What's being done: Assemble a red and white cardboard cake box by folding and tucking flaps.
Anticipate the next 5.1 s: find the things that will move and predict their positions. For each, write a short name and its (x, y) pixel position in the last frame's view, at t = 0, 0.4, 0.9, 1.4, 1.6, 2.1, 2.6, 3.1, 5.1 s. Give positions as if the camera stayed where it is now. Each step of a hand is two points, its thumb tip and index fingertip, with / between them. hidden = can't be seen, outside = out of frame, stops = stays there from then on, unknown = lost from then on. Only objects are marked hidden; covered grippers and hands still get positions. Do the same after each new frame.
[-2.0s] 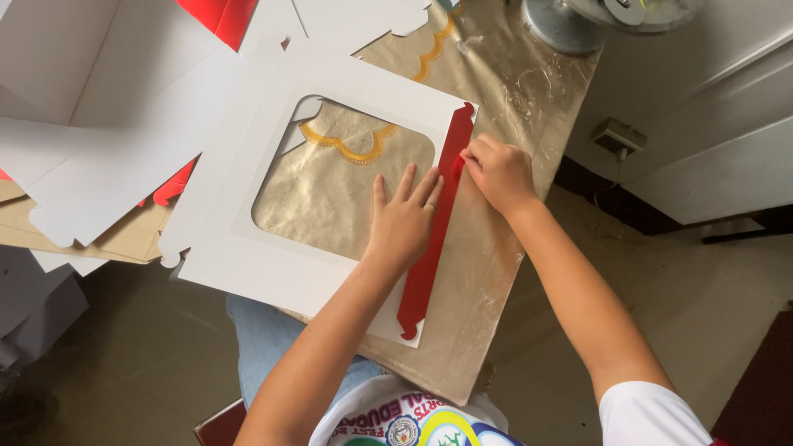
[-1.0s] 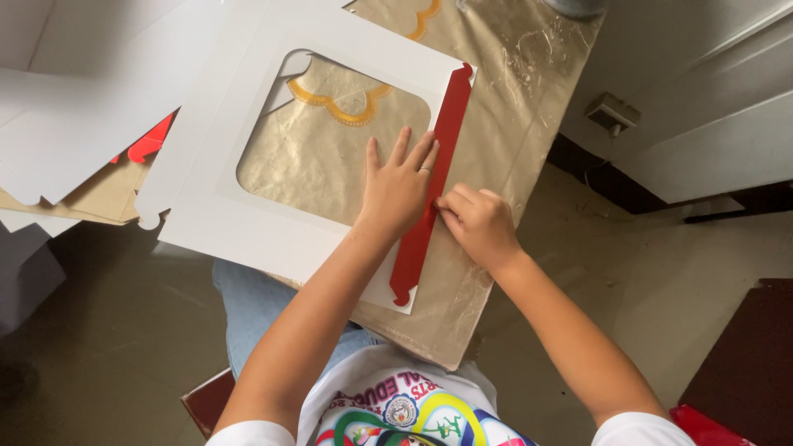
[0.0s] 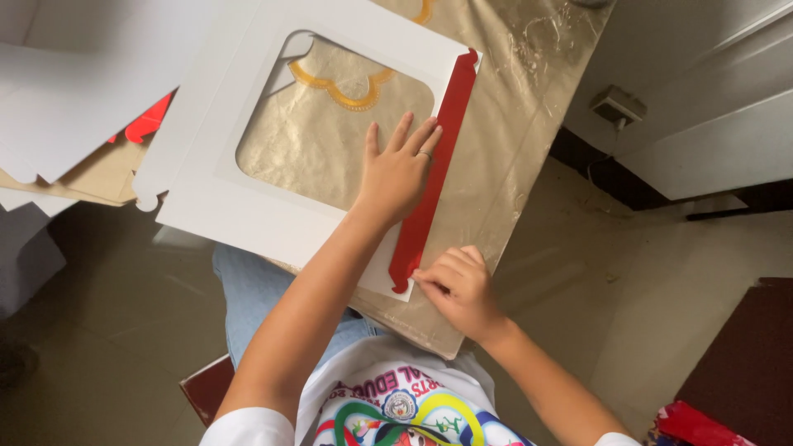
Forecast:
left hand: (425, 161)/(438, 127) (408, 143)/(419, 115) (450, 183)/(460, 146) (460, 194)/(469, 152) (460, 191)/(462, 141) (448, 195)/(462, 156) (444, 198)/(457, 157) (444, 194)/(456, 156) (229, 275)/(210, 261)
right hand: (416, 281)/(424, 282) (482, 253)/(487, 240) (463, 255)/(482, 226) (442, 253)/(468, 219) (444, 253)/(469, 219) (467, 251)/(468, 222) (472, 253)/(467, 225) (473, 247)/(467, 224) (459, 243)/(451, 224)

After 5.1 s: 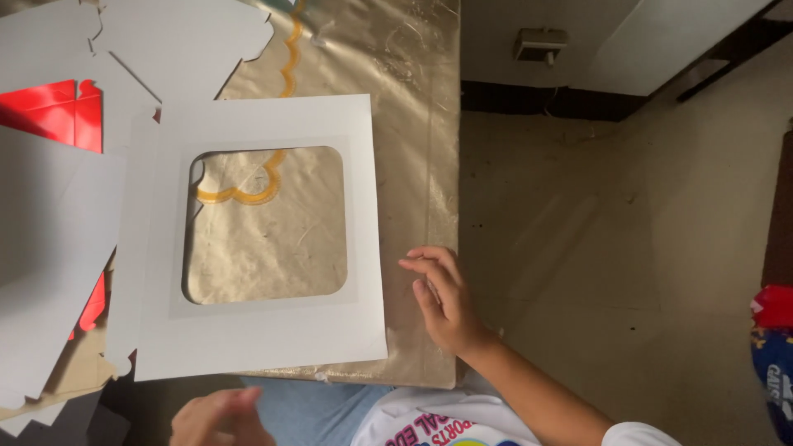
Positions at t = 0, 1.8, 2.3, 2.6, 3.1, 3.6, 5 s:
red and white cardboard cake box lid with window: (260, 228) (260, 228) (260, 228) (260, 228) (260, 228) (266, 226) (282, 223)
right hand: (416, 281)/(404, 265) (424, 282)/(411, 270) (422, 280)/(408, 270) (423, 280)/(409, 268) (421, 280)/(411, 267) (418, 275)/(410, 262) (391, 110)/(397, 109)

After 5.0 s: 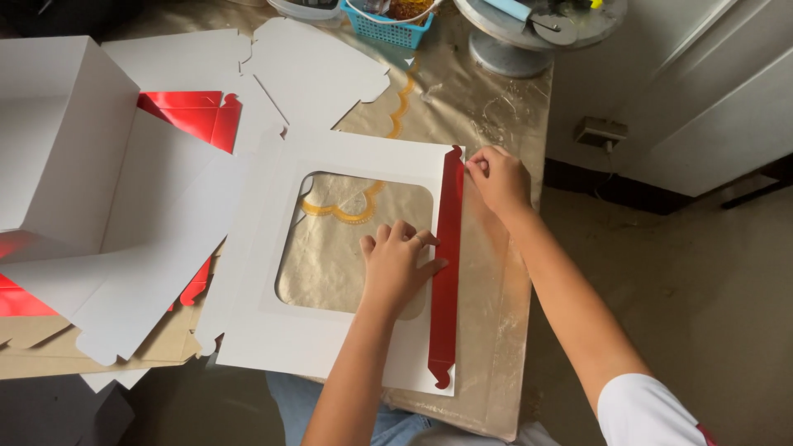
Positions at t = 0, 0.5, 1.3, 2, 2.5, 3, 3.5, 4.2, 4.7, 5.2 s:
red and white cardboard cake box lid with window: (348, 245) (346, 248) (347, 247) (346, 246) (346, 247) (343, 244) (344, 245) (346, 249) (344, 250) (401, 248)
left hand: (442, 266)/(434, 245) (439, 266)/(430, 245) (438, 269)/(430, 249) (434, 271)/(431, 248) (432, 270)/(431, 249) (432, 268)/(429, 246) (432, 269)/(430, 247) (248, 303)/(218, 287) (282, 317)/(248, 295) (292, 332)/(266, 307)
right hand: (469, 164)/(474, 163) (463, 167)/(470, 171) (456, 189)/(461, 190) (453, 246)/(458, 247) (452, 283)/(458, 283) (451, 320)/(454, 317) (451, 362)/(453, 358) (450, 374)/(457, 340) (460, 330)/(462, 297) (554, 297)/(567, 267)

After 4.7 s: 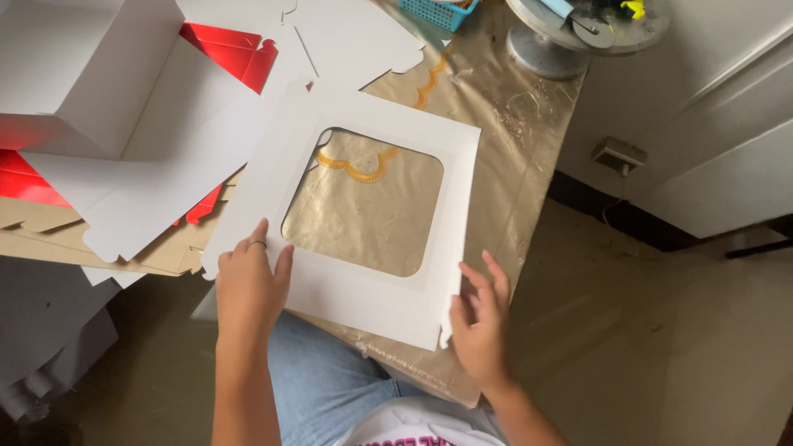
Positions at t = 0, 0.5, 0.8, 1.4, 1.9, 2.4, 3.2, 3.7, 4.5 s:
red and white cardboard cake box lid with window: (359, 204) (413, 213) (429, 213) (449, 218) (515, 212) (512, 234) (372, 261) (373, 273) (374, 268)
left hand: (289, 250)/(261, 224) (297, 262)/(277, 235) (329, 277)/(306, 268) (405, 369)/(396, 307) (473, 432)/(490, 394) (290, 317)/(294, 290) (376, 348)/(373, 293) (452, 218)/(438, 177) (458, 190)/(435, 143)
right hand: (455, 298)/(463, 266) (551, 289)/(569, 262) (574, 277)/(582, 256) (562, 347)/(535, 325) (601, 284)/(609, 266) (636, 299)/(618, 289) (472, 225)/(494, 228) (473, 232)/(495, 234) (491, 224)/(503, 211)

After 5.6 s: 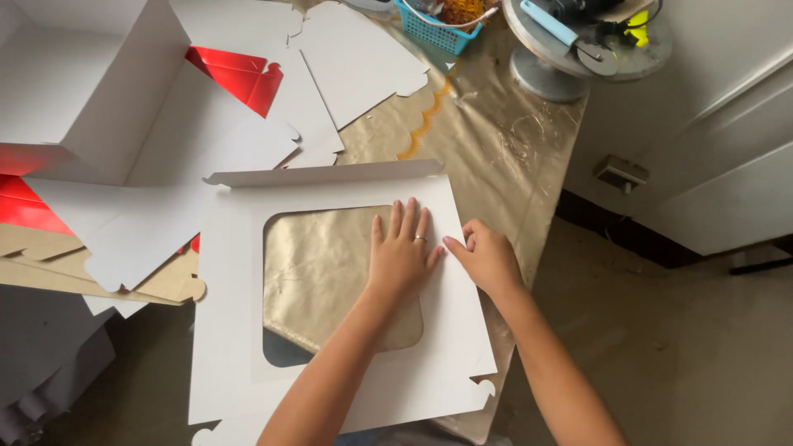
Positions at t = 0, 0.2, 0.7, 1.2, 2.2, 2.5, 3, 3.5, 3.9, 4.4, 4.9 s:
red and white cardboard cake box lid with window: (342, 285) (340, 284) (341, 283) (342, 282) (340, 281) (338, 281) (332, 277) (330, 277) (335, 270) (330, 281) (332, 282)
left hand: (441, 249)/(422, 208) (437, 249)/(423, 201) (445, 286)/(423, 201) (446, 287)/(419, 199) (396, 228)/(362, 168) (413, 222)/(413, 191) (418, 234)/(411, 197) (417, 236)/(413, 199) (419, 229)/(417, 197) (416, 215)/(409, 189) (416, 217)/(413, 188)
right hand: (446, 238)/(465, 237) (443, 240)/(464, 241) (445, 237)/(462, 233) (443, 234)/(461, 205) (376, 257)/(415, 209) (377, 257)/(410, 209) (508, 297)/(506, 274) (427, 333)/(430, 351) (443, 302)/(442, 323) (422, 166)/(429, 164) (421, 172)/(428, 175)

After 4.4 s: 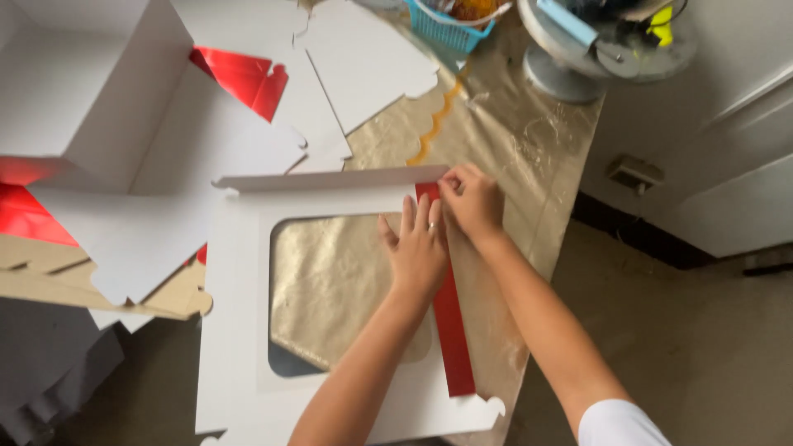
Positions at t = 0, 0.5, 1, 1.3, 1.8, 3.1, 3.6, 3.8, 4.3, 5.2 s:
left hand: (438, 228)/(431, 201) (438, 230)/(435, 199) (439, 232)/(438, 200) (424, 230)/(431, 195) (427, 227)/(423, 192) (423, 229)/(423, 187) (420, 231)/(421, 186) (420, 233)/(423, 188) (424, 234)/(424, 191) (428, 234)/(428, 197)
right hand: (445, 177)/(452, 175) (444, 183)/(450, 186) (443, 191)/(448, 189) (447, 193)/(448, 192) (451, 210)/(455, 207) (477, 347)/(496, 350) (488, 384)/(506, 389) (493, 398)/(493, 391) (523, 315)/(517, 301) (449, 184)/(448, 184)

